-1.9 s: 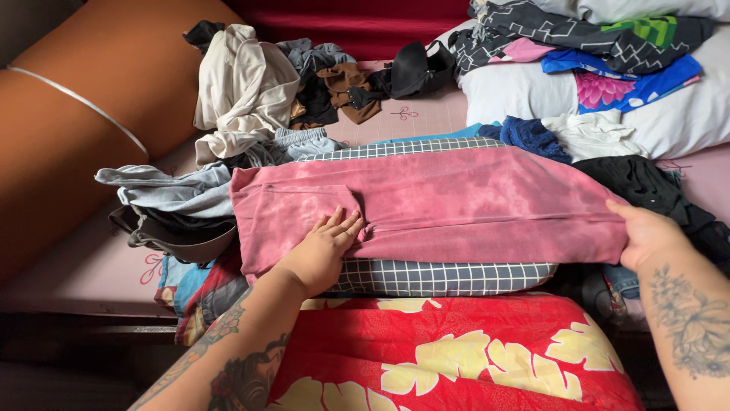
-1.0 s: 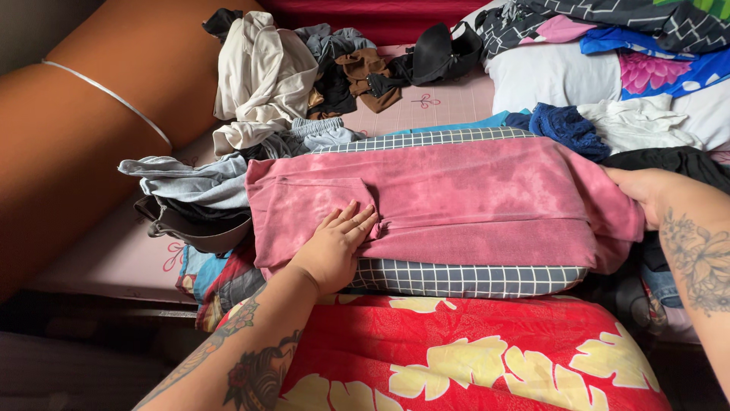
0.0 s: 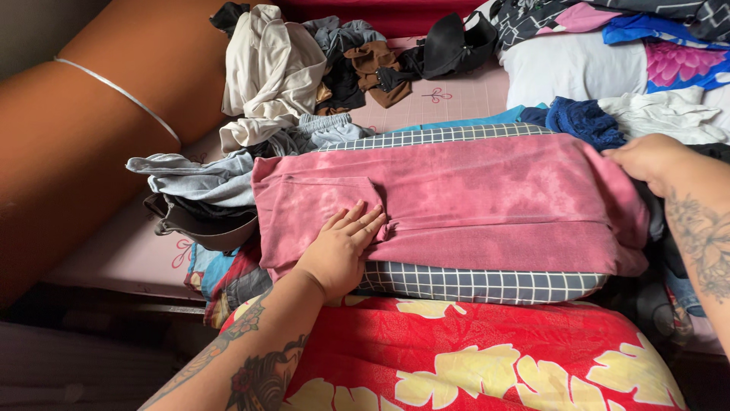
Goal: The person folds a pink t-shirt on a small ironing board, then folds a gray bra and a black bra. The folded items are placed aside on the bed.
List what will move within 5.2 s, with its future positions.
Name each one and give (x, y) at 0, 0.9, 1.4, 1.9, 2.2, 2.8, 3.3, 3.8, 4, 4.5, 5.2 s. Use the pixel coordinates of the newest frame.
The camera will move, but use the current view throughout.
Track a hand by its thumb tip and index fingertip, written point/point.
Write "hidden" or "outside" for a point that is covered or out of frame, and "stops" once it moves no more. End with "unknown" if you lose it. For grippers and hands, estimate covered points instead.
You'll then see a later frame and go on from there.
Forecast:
pink t-shirt: (445, 205) (445, 203) (454, 202) (450, 202) (444, 202) (455, 199) (393, 203) (397, 197) (392, 190) (389, 171) (392, 182)
left hand: (358, 255)/(384, 215) (360, 250)/(383, 212) (360, 248)/(384, 212) (357, 251)/(386, 211) (357, 252)/(384, 211) (364, 253)/(388, 207) (449, 164)/(460, 159) (481, 165)/(482, 172) (493, 147)/(466, 165) (483, 120)/(472, 128) (474, 137)/(457, 116)
right hand: (607, 153)/(613, 161) (633, 170)/(648, 194) (657, 166)/(651, 167) (632, 179)/(630, 176) (619, 184)/(626, 186) (668, 167)/(657, 154) (532, 162)/(520, 127) (574, 196)/(560, 164) (547, 223)/(518, 196) (506, 254)/(492, 238) (538, 223)/(537, 188)

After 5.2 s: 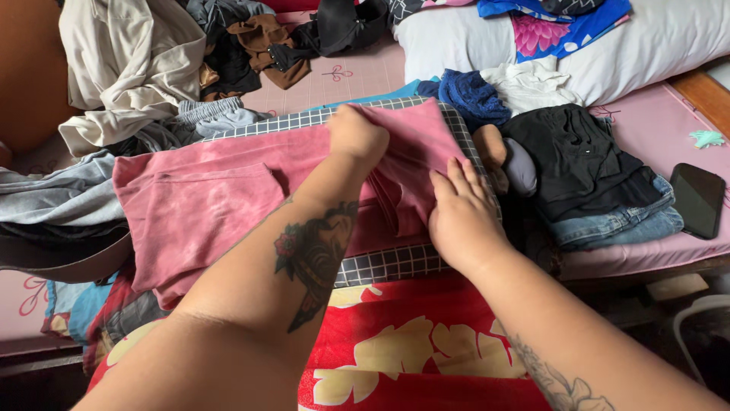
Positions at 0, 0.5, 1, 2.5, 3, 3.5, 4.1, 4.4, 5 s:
pink t-shirt: (297, 177) (291, 173) (297, 165) (283, 171) (299, 194) (294, 192) (295, 193) (297, 194) (295, 200)
left hand: (375, 125)/(358, 104) (416, 114)/(408, 111) (427, 105)/(429, 92) (365, 110)/(354, 99) (423, 231)/(383, 193) (395, 212)/(390, 207) (408, 187)/(420, 158) (403, 229)/(374, 181) (394, 170)/(381, 148)
right hand: (439, 205)/(435, 172) (404, 236)/(406, 199) (410, 223)/(405, 203) (415, 179)/(416, 148) (447, 218)/(434, 180) (471, 212)/(445, 183) (454, 199)/(442, 162) (444, 212)/(450, 170) (432, 208)/(447, 168)

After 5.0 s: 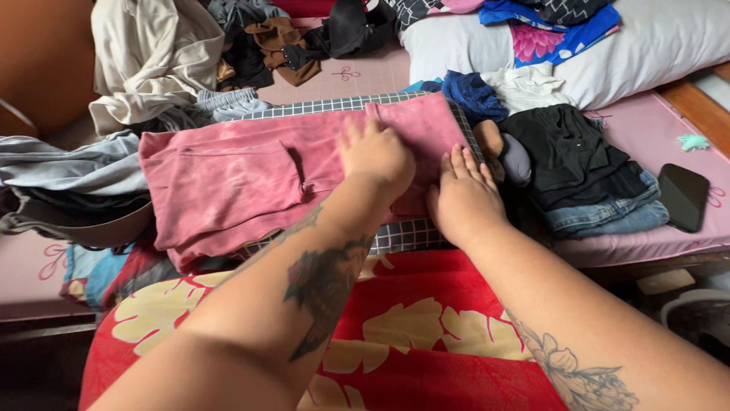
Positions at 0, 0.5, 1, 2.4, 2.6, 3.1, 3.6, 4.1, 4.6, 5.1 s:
pink t-shirt: (308, 177) (303, 163) (304, 172) (304, 171) (302, 173) (314, 173) (278, 170) (288, 146) (342, 140) (322, 153)
left hand: (401, 151)/(389, 132) (397, 127)/(382, 104) (433, 165)/(410, 125) (430, 196)/(391, 125) (427, 178)/(390, 125) (420, 171)/(393, 127) (377, 113)/(389, 117) (372, 70)/(381, 63) (417, 77)/(431, 69) (314, 130)/(305, 103)
right hand: (434, 188)/(450, 153) (434, 189)/(452, 153) (446, 155)/(447, 148) (430, 148)/(451, 125) (450, 159)/(472, 138) (452, 164)/(450, 152) (376, 168)/(381, 129) (387, 158)/(394, 142) (464, 151)/(466, 144) (415, 186)/(385, 162)

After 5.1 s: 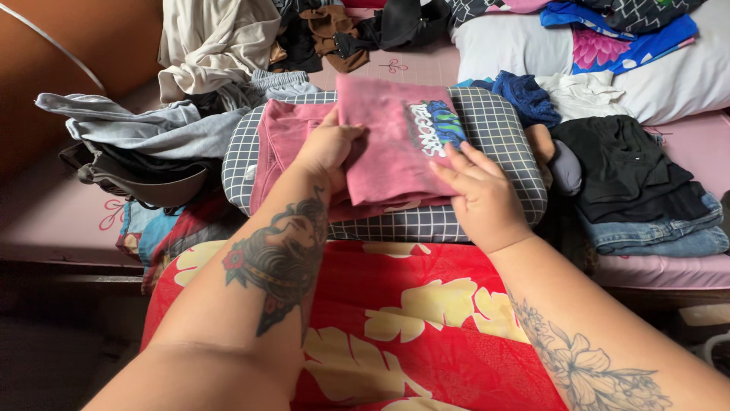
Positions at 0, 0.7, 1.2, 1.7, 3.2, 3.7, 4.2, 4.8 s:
pink t-shirt: (371, 148) (356, 153) (342, 157) (340, 156) (331, 149) (327, 142) (341, 155) (333, 159)
left hand: (364, 126)/(357, 100) (305, 135)/(311, 107) (312, 162)/(298, 128) (302, 173)/(283, 132) (437, 144)/(424, 115) (415, 119)/(392, 86) (332, 129)/(315, 100) (306, 156)/(270, 134)
right hand: (461, 188)/(434, 162) (457, 191)/(434, 167) (449, 199)/(421, 167) (439, 200)/(414, 179) (418, 199)/(406, 179) (418, 203)/(403, 180) (415, 195)/(407, 181) (367, 196)/(386, 149)

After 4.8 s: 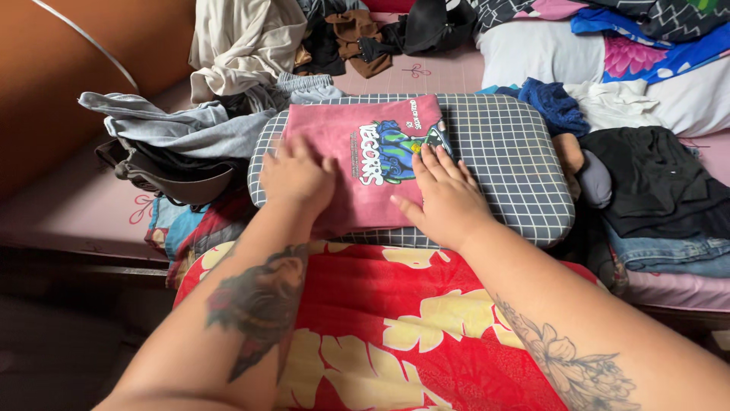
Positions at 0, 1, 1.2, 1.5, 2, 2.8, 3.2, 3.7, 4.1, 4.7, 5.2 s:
pink t-shirt: (363, 162) (368, 156) (368, 159) (363, 151) (364, 153) (378, 168) (372, 160) (404, 132) (400, 130) (421, 168) (455, 174)
left hand: (337, 158)/(303, 135) (294, 138)/(288, 135) (348, 145)/(348, 125) (385, 172)/(383, 142) (380, 158)/(376, 127) (321, 146)/(302, 120) (401, 155)/(381, 131) (386, 98)/(414, 103) (360, 123)/(393, 111) (317, 145)/(362, 136) (360, 146)/(380, 142)
right hand: (396, 201)/(416, 155) (391, 210)/(383, 185) (401, 177)/(396, 155) (401, 182)/(401, 154) (394, 158)/(400, 130) (418, 148)/(439, 119) (440, 151)/(427, 157) (399, 83)/(386, 89) (526, 85)/(529, 76) (493, 186)/(477, 178) (597, 149)/(551, 120)

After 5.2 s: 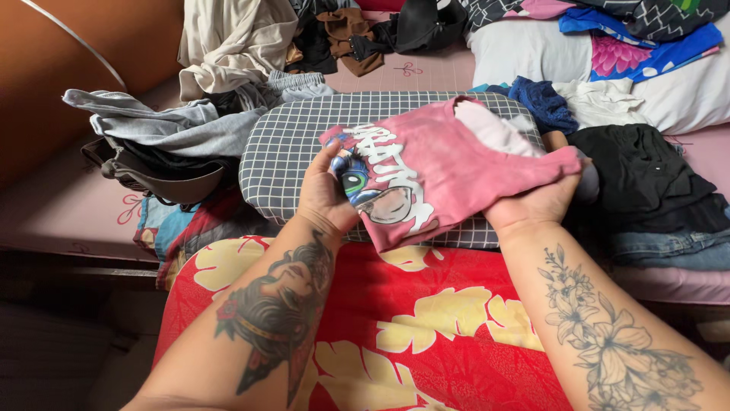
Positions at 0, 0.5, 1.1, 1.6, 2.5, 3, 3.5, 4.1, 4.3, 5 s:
pink t-shirt: (439, 169) (442, 178) (468, 189) (482, 196) (499, 191) (512, 186) (645, 175) (649, 179) (641, 181) (676, 176)
left hand: (342, 143)/(363, 139) (381, 183)/(361, 143) (386, 170)/(378, 166) (414, 172)/(410, 197) (435, 175)/(448, 133) (450, 169)/(454, 108) (578, 158)/(576, 88) (643, 196)/(634, 142) (628, 203)/(619, 149) (552, 150)/(529, 111)
right hand: (579, 142)/(533, 113) (534, 142)/(516, 138) (524, 171)/(525, 147) (533, 177)/(525, 162) (548, 194)/(566, 129) (569, 193)/(575, 136) (712, 174)/(713, 116) (682, 166)/(686, 144) (672, 173)/(680, 152) (615, 154)/(643, 128)

